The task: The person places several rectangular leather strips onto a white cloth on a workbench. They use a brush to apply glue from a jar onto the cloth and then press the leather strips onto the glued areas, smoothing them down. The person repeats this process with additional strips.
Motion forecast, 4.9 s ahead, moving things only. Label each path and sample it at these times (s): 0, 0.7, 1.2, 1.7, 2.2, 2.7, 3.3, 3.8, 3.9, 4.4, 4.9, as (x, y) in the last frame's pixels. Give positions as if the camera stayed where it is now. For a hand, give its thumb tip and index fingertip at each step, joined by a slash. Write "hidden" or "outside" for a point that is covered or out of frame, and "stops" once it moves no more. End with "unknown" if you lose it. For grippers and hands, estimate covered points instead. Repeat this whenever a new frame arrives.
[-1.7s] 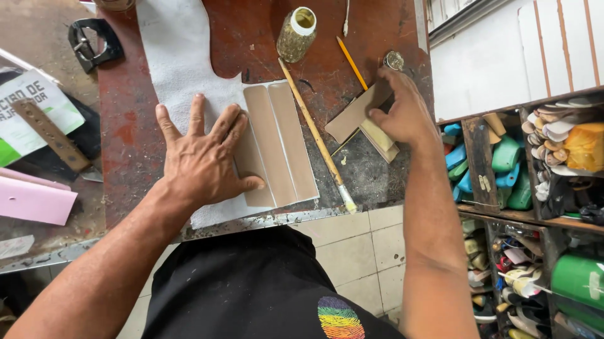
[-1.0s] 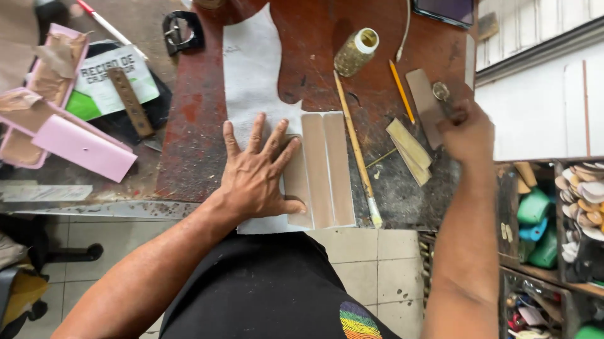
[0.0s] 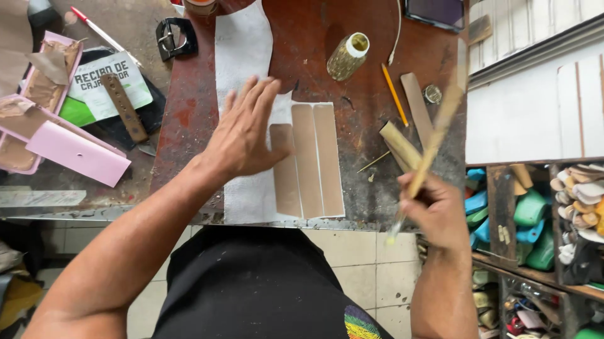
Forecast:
long wooden glue brush: (427, 162) outside outside (474, 40) outside outside outside outside outside (328, 12) (324, 11)
white cloth piece: (253, 179) (253, 179) (253, 179) (257, 127) (251, 140) stops
left hand: (288, 155)/(280, 83) (358, 75)/(340, 21) (358, 83)/(345, 36) (259, 107)/(243, 40) (255, 128)/(237, 48) (252, 130)/(222, 28) (256, 130)/(212, 20) (253, 132)/(217, 25) stops
right hand: (396, 204)/(398, 178) (369, 44)/(373, 30) (442, 8)/(448, 13) (443, 30)/(418, 28) (273, 28)/(282, 23) (266, 38)/(272, 31) (232, 23)/(240, 20) (267, 53)/(273, 51) (267, 63)/(273, 59) (244, 58)/(249, 56) (243, 57)/(248, 57)

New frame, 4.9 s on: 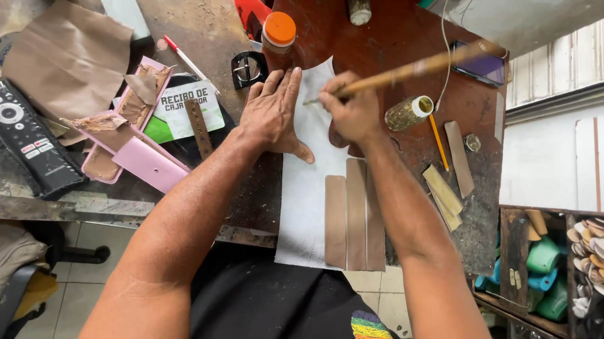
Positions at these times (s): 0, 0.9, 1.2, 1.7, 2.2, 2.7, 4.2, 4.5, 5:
long wooden glue brush: (401, 73) (418, 45) (391, 41) (392, 95) (428, 131) (424, 82) (566, 75) (554, 125) (417, 106)
left hand: (313, 167)/(295, 69) (312, 165)/(292, 67) (312, 168)/(290, 66) (306, 171)/(294, 70) (306, 181)/(300, 80) (306, 182)/(299, 80) (413, 126)/(408, 79) (410, 128)/(415, 69) (302, 193)/(304, 109)
right hand: (315, 99)/(320, 100) (330, 61)/(337, 63) (306, 70)/(311, 65) (303, 105)/(312, 109) (328, 157)/(337, 160) (340, 112)/(347, 113) (481, 92)/(487, 86) (531, 96)/(531, 104) (341, 143)/(351, 134)

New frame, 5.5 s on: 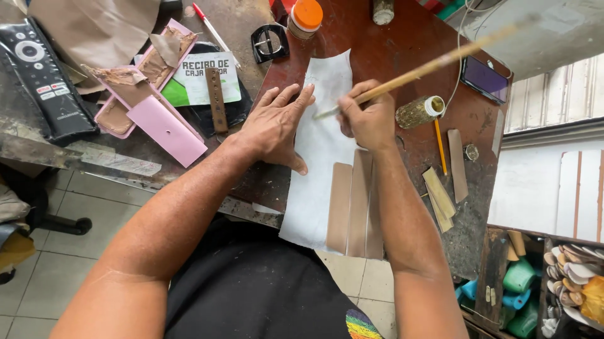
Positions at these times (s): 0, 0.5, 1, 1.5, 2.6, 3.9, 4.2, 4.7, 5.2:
long wooden glue brush: (425, 69) (438, 83) (444, 107) (461, 122) (418, 193) stops
long tan leather strip: (458, 166) (458, 166) (458, 166) (458, 166) (455, 159) (513, 179) (389, 147) (350, 109) (343, 103)
white cloth piece: (319, 155) (322, 151) (322, 151) (318, 147) (329, 153) (322, 155) (332, 141) stops
left hand: (305, 178)/(311, 82) (302, 176)/(310, 83) (301, 176)/(311, 86) (296, 174)/(310, 87) (312, 162)/(327, 105) (315, 191)/(315, 119) (363, 169)/(359, 133) (350, 91)/(353, 84) (345, 73)/(347, 65)
right hand: (335, 104)/(343, 102) (344, 116)/(353, 118) (345, 118)/(352, 123) (424, 171)/(429, 162) (455, 178)/(466, 169) (494, 198)/(520, 186) (378, 183)/(408, 160) (347, 135)/(351, 136) (342, 130)/(349, 121)

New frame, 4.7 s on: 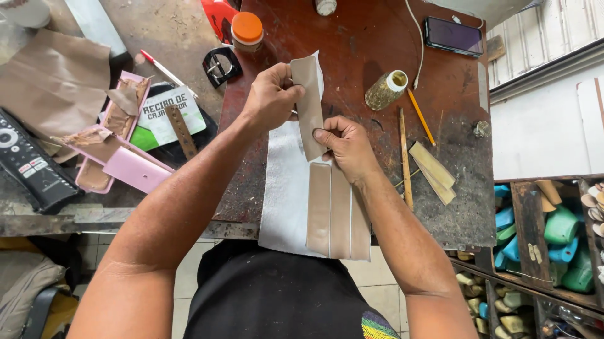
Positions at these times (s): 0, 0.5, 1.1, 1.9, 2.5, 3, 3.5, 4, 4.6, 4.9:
left hand: (304, 89)/(305, 82) (300, 72)/(301, 64) (300, 69)/(295, 55) (299, 69)/(293, 59) (297, 70)/(293, 60) (298, 68)/(293, 59) (301, 69)/(294, 59) (302, 70)/(295, 59) (294, 68)/(292, 61) (295, 70)/(292, 60)
right hand: (314, 132)/(319, 132) (310, 128)/(316, 118) (309, 122)/(314, 112) (309, 122)/(314, 121) (323, 125)/(323, 112) (310, 135)/(306, 130) (319, 139)/(309, 130) (320, 141)/(311, 133) (317, 136)/(308, 133) (328, 126)/(328, 116)

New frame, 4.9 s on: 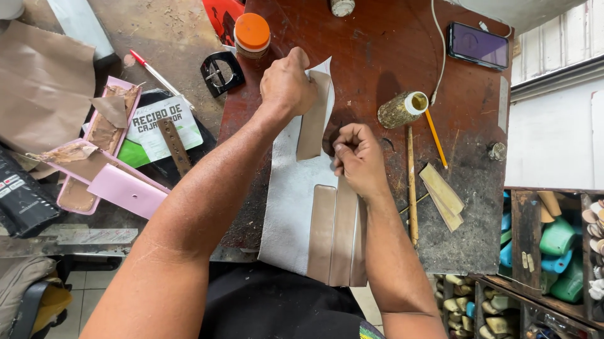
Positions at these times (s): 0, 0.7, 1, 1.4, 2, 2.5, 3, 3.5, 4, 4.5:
long tan leather strip: (313, 116) (310, 119) (304, 143) (307, 131) (319, 108) stops
short tan leather strip with yellowish back: (442, 189) (442, 189) (442, 189) (442, 189) (442, 189) (442, 189) (441, 187) (442, 196) (380, 211) (299, 149)
short yellowish leather strip: (444, 211) (444, 211) (444, 211) (444, 211) (444, 211) (444, 211) (437, 197) (444, 209) (472, 186) (472, 186)
left hand: (306, 82)/(303, 71) (310, 83)/(299, 61) (299, 90)/(297, 66) (281, 152)/(286, 141) (287, 178)/(285, 142) (290, 198)/(304, 137) (324, 177)/(315, 124) (329, 167)/(318, 103) (328, 214)/(322, 177) (283, 161)/(285, 140)
right hand: (338, 147)/(339, 137) (320, 130)/(320, 95) (314, 126)/(310, 84) (316, 119)/(308, 87) (291, 191)/(308, 155) (396, 196)/(402, 186) (449, 202)/(461, 185) (452, 202)/(454, 189) (394, 204)/(392, 214) (309, 121)/(312, 102)

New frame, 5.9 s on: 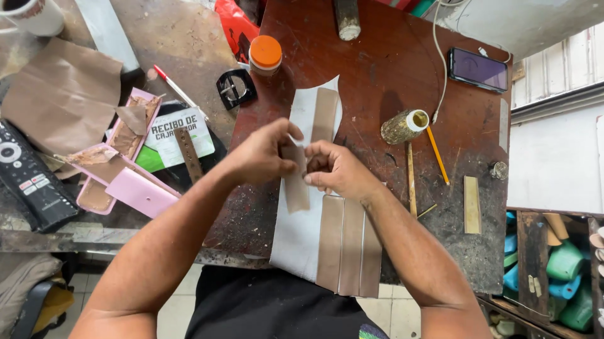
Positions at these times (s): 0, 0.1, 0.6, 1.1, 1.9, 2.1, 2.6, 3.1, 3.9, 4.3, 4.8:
short tan leather strip with yellowish back: (294, 177) (298, 190) (321, 168) (320, 164) (319, 163) (318, 164) (312, 132) (304, 126) (308, 146) (308, 137) (306, 140)
left hand: (295, 167)/(300, 137) (297, 173)/(303, 150) (300, 127)/(302, 107) (296, 94)/(307, 92) (312, 106)/(320, 98) (304, 92)/(310, 79) (291, 148)/(290, 141) (293, 144)/(289, 133) (301, 109)/(301, 88) (299, 153)/(294, 128) (291, 155)/(289, 137)
right hand: (306, 180)/(305, 159) (312, 176)/(311, 168) (320, 169)/(321, 159) (318, 164)/(322, 156) (317, 163)/(321, 155) (317, 162)/(319, 154) (318, 114)/(313, 112) (315, 101)/(315, 88) (307, 144)/(310, 117) (310, 130)/(315, 115) (316, 128)/(319, 124)

